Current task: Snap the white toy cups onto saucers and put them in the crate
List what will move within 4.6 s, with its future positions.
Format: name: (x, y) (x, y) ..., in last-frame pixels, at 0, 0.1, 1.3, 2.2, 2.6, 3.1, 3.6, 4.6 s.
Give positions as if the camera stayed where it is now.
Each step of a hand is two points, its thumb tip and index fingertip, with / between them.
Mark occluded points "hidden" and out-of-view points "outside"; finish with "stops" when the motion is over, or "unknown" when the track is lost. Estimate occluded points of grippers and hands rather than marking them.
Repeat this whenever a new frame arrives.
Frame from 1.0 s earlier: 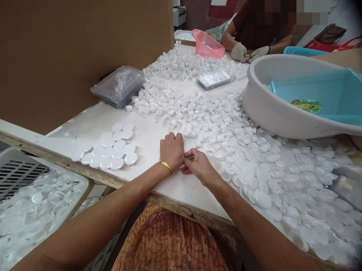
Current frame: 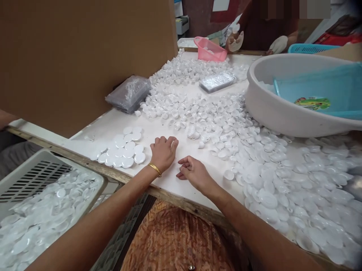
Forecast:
white toy saucer: hidden hidden hidden (190, 154) (186, 153) hidden hidden (147, 154)
left hand: (175, 141)/(175, 142) (176, 140)/(175, 140) (201, 147)/(206, 144) (186, 148)/(188, 150) (185, 152)/(184, 152) (186, 138)/(186, 141) (188, 149)/(190, 139) (217, 153)/(215, 149)
right hand: (181, 169)/(179, 164) (180, 169)/(178, 164) (226, 163)/(218, 158) (192, 153)/(194, 151) (188, 152)/(190, 150) (185, 159)/(185, 157) (186, 162)/(186, 153) (246, 175)/(240, 174)

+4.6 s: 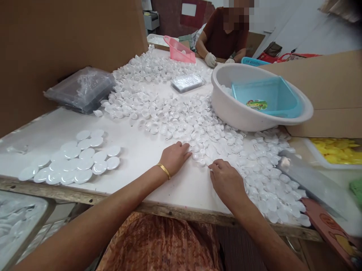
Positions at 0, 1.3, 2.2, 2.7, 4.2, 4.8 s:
white toy saucer: hidden (206, 163) (171, 160) (167, 161) hidden (121, 169)
white toy cup: hidden (197, 155) (169, 162) hidden hidden hidden
left hand: (190, 153)/(188, 150) (192, 153)/(195, 154) (171, 159)/(169, 158) (166, 160)/(165, 159) (165, 148)/(167, 146) (129, 146)/(127, 148)
right hand: (215, 171)/(211, 170) (210, 160)/(208, 161) (174, 158)/(177, 157) (170, 160)/(171, 161) (164, 169)/(165, 165) (216, 176)/(216, 173)

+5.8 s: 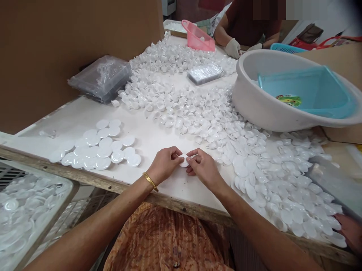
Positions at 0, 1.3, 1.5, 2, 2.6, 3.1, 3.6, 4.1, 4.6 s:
white toy saucer: (184, 160) (164, 163) (148, 152) stops
white toy saucer: hidden hidden hidden (243, 166) (191, 162) (190, 162) (189, 163) (187, 163) (185, 165)
left hand: (184, 158)/(183, 158) (173, 140)/(168, 137) (152, 134)/(146, 134) (207, 163)/(212, 162) (189, 161)/(188, 162) (190, 161)/(186, 162) (189, 161)/(185, 163) (188, 163)/(184, 163) (188, 165)/(185, 165)
right hand: (188, 158)/(188, 157) (201, 169)/(197, 166) (244, 169)/(244, 165) (242, 164)/(243, 164) (194, 162)/(195, 157) (193, 161)/(195, 159) (191, 160)/(192, 164) (191, 162)/(192, 165) (185, 172)/(187, 166)

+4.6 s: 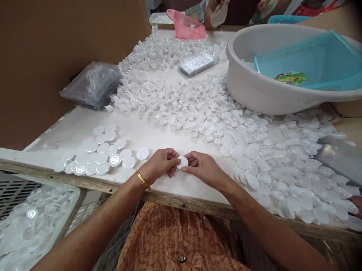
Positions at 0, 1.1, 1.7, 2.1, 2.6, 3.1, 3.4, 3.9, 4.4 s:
white toy saucer: (182, 162) (180, 161) (181, 163) hidden hidden hidden (117, 169) stops
white toy saucer: hidden hidden hidden hidden hidden hidden hidden (216, 153) (185, 174)
left hand: (182, 162)/(180, 162) (180, 159)/(176, 161) (180, 160)/(176, 156) (187, 140)/(186, 140) (189, 140)/(187, 137) (139, 140)/(142, 143) (189, 123)/(186, 109) (183, 145)/(188, 134) (177, 164)/(178, 159)
right hand: (181, 169)/(183, 163) (183, 167)/(185, 162) (185, 160)/(184, 157) (189, 164)/(185, 157) (184, 167)/(181, 161) (232, 147)/(230, 140) (232, 144)/(234, 143) (218, 146)/(220, 149) (186, 176)/(183, 173)

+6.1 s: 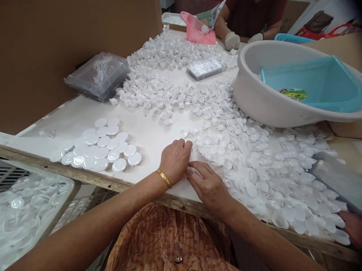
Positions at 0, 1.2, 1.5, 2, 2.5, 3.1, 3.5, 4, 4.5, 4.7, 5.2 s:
white toy saucer: hidden hidden hidden hidden hidden hidden (244, 155) (173, 153) (169, 152) (167, 150) (165, 151)
white toy cup: hidden hidden hidden (181, 154) (187, 164) (192, 163) stops
white toy cup: hidden hidden hidden hidden hidden (172, 136) (172, 143) (168, 153) (164, 151) hidden hidden
left hand: (188, 149)/(188, 151) (167, 148)/(168, 133) (178, 148)/(176, 134) (182, 157)/(183, 147) (182, 140)/(182, 131) (179, 136)/(177, 136) (173, 140)/(178, 143) (169, 156)/(170, 151) (159, 149)/(162, 148) (166, 148)/(167, 149) (163, 135)/(166, 138)
right hand: (191, 177)/(184, 174) (189, 178)/(181, 171) (194, 154)/(188, 146) (185, 162)/(184, 152) (190, 162)/(184, 160) (246, 161)/(242, 152) (247, 154)/(245, 154) (181, 157)/(176, 156) (176, 156)/(172, 157) (172, 156)/(168, 158) (172, 159)/(166, 158)

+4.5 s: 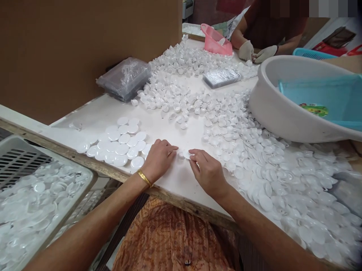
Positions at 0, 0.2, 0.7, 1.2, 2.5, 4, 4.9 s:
white toy saucer: (187, 154) (183, 152) (182, 153) hidden (159, 165) hidden hidden
white toy saucer: hidden hidden hidden hidden (235, 166) hidden (177, 158)
left hand: (176, 151)/(178, 150) (183, 151)/(183, 151) (180, 138)/(182, 141) (187, 139)/(188, 137) (194, 158)/(199, 151) (197, 143)/(200, 133) (185, 138)/(181, 139)
right hand: (194, 159)/(189, 159) (188, 158)/(183, 160) (188, 162)/(182, 160) (189, 163)/(184, 158) (245, 169)/(239, 165) (199, 158)/(198, 152) (247, 194)/(246, 181)

